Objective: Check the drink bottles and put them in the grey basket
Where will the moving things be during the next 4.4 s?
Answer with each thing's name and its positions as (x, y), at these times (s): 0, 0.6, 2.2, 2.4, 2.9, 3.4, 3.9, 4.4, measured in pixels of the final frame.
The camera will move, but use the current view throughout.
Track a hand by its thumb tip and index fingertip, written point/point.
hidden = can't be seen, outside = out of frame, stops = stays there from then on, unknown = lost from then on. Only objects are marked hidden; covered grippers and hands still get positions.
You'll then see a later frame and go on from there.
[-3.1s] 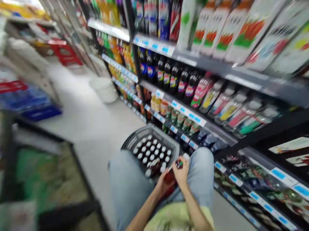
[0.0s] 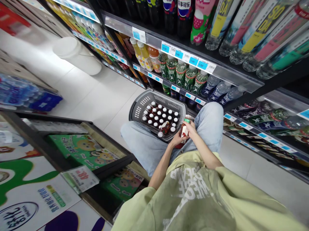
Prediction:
left hand: (190, 138)/(185, 132) (187, 137)/(186, 130) (188, 138)/(182, 130) (189, 138)/(184, 129) (184, 145)/(188, 137) (189, 139)/(184, 130) (187, 142)/(185, 133) (187, 143)/(183, 135)
right hand: (182, 121)/(185, 121) (183, 118)/(186, 119) (186, 116)/(187, 119) (185, 115)/(187, 119) (183, 118)/(180, 120) (181, 119)/(184, 121) (179, 120)/(182, 121) (179, 123)/(181, 123)

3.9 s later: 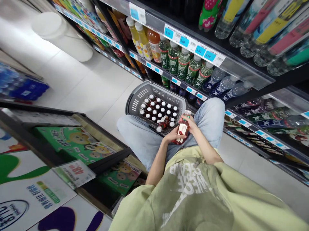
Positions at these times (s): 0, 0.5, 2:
amber tea bottle with white cap: (182, 130) (183, 130) (155, 110)
left hand: (187, 138)/(185, 129) (187, 139)/(183, 131) (152, 110)/(147, 107)
right hand: (180, 116)/(182, 117) (180, 118)/(182, 118) (175, 119)/(177, 120)

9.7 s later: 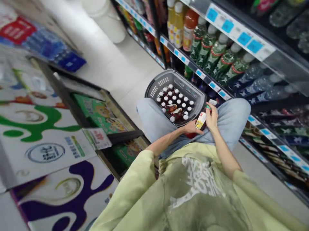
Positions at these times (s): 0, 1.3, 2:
left hand: (204, 134)/(203, 120) (205, 132)/(202, 113) (205, 132)/(201, 113)
right hand: (208, 108)/(205, 102) (214, 104)/(214, 102) (214, 105)/(214, 102)

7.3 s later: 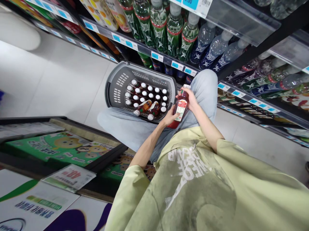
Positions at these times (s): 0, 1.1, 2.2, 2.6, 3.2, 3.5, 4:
left hand: (181, 113)/(180, 106) (182, 115)/(180, 106) (181, 115)/(175, 99) (177, 112)/(181, 105) (178, 107)/(180, 107) (179, 107)/(180, 107) (183, 115)/(178, 107)
right hand: (180, 84)/(183, 90) (179, 85)/(183, 90) (188, 79)/(188, 87) (186, 80)/(184, 88) (181, 82)/(183, 90) (180, 82)/(183, 90) (179, 84)/(182, 91)

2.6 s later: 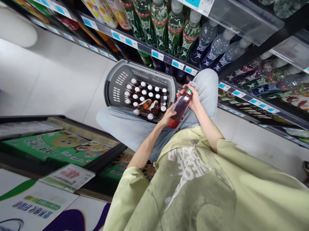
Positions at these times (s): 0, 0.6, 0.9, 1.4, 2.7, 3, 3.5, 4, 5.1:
dark red tea bottle with white and yellow label: (182, 105) (182, 105) (182, 105) (181, 104) (179, 107) (178, 107) (179, 107) (179, 107) (175, 105)
left hand: (177, 112)/(181, 104) (179, 107)/(180, 106) (179, 107)/(180, 107) (184, 114)/(179, 106) unknown
right hand: (187, 80)/(185, 87) (182, 81)/(183, 90) (181, 81)/(183, 90) (179, 83)/(183, 90) (179, 82)/(179, 89) (182, 81)/(179, 88) (182, 81)/(178, 89) (181, 83)/(178, 89) (175, 81)/(177, 86)

